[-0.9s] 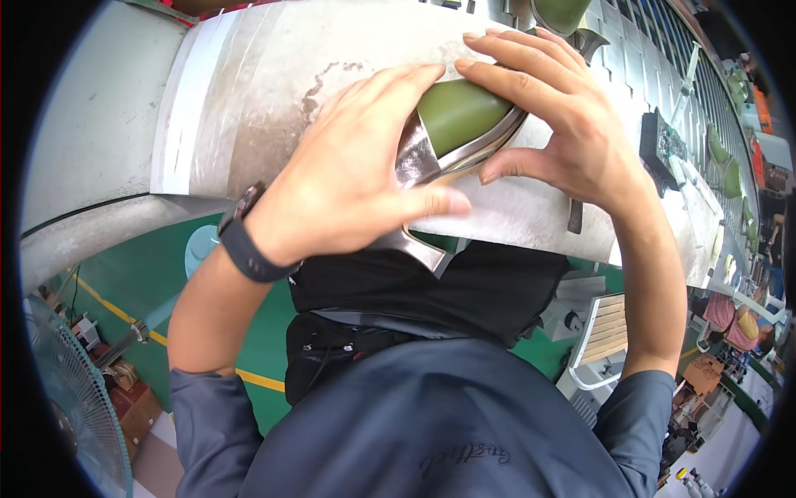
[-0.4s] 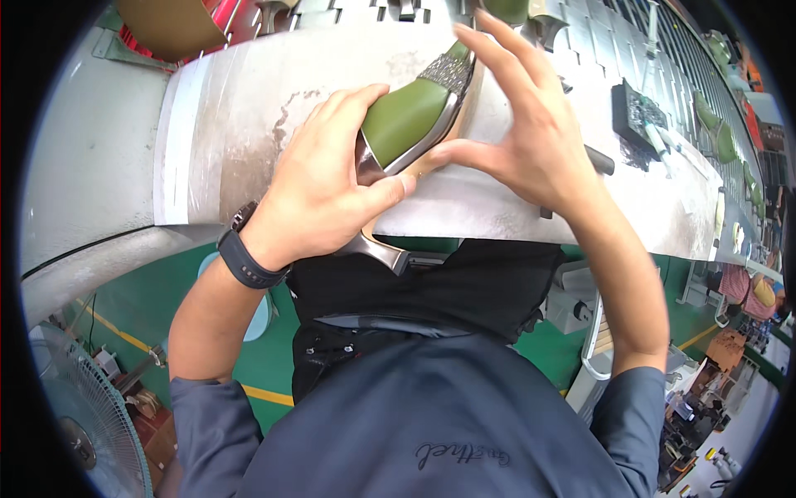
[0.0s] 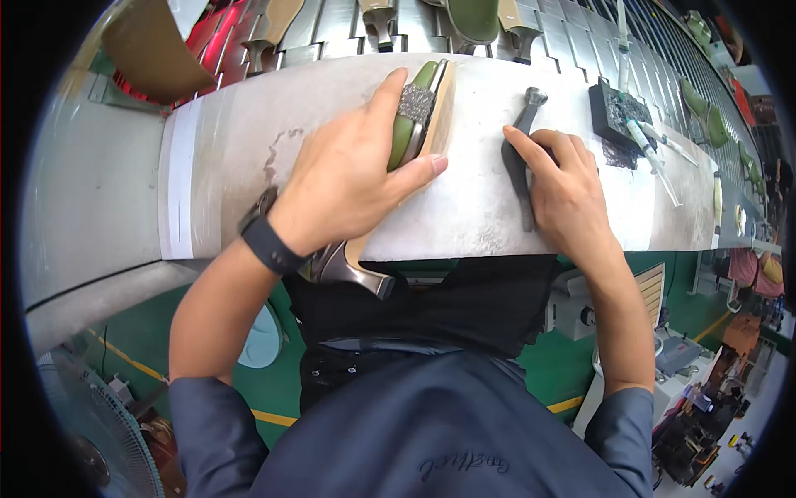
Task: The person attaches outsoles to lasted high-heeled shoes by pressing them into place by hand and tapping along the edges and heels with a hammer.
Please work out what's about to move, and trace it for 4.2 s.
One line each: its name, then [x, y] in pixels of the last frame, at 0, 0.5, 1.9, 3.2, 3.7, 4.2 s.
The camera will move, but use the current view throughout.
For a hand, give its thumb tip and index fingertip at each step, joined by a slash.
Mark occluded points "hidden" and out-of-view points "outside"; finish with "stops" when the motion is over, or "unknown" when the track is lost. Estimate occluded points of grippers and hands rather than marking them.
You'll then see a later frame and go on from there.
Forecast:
silver high-heeled shoe on green last: [396, 156] [404, 159] [407, 162] [371, 193] [353, 236] [327, 189]
black cobbler's hammer: [517, 156] [523, 157] [450, 263] [582, 215] [661, 312] [478, 292]
left hand: [434, 160]/[395, 75] [420, 174]/[427, 71] [414, 181]/[419, 59] [450, 209]/outside [480, 263]/[513, 125] [381, 244]/[343, 208]
right hand: [548, 170]/[515, 127] [504, 137]/[480, 122] [416, 223]/[414, 185] [525, 239]/[519, 109] outside/[618, 249] [441, 281]/[427, 258]

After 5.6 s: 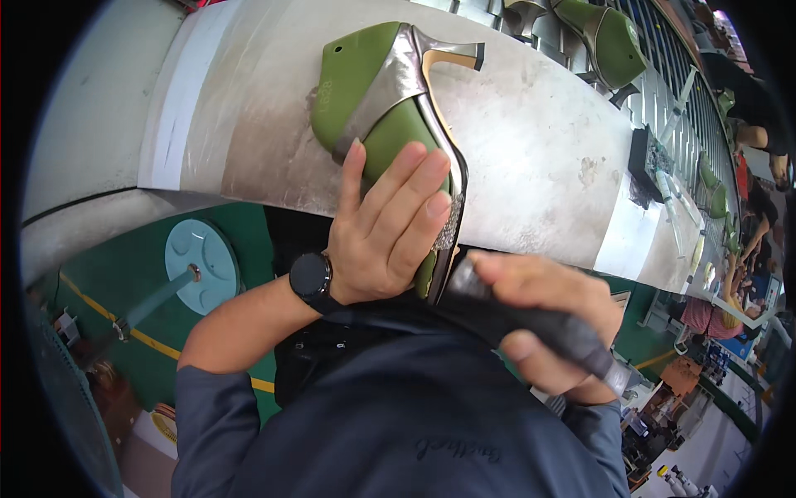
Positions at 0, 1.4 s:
black cobbler's hammer: [529, 321] [568, 151]
left hand: [433, 219]/[445, 191] [432, 262]/[387, 196]
right hand: [501, 332]/[500, 284] [525, 145]/[511, 104]

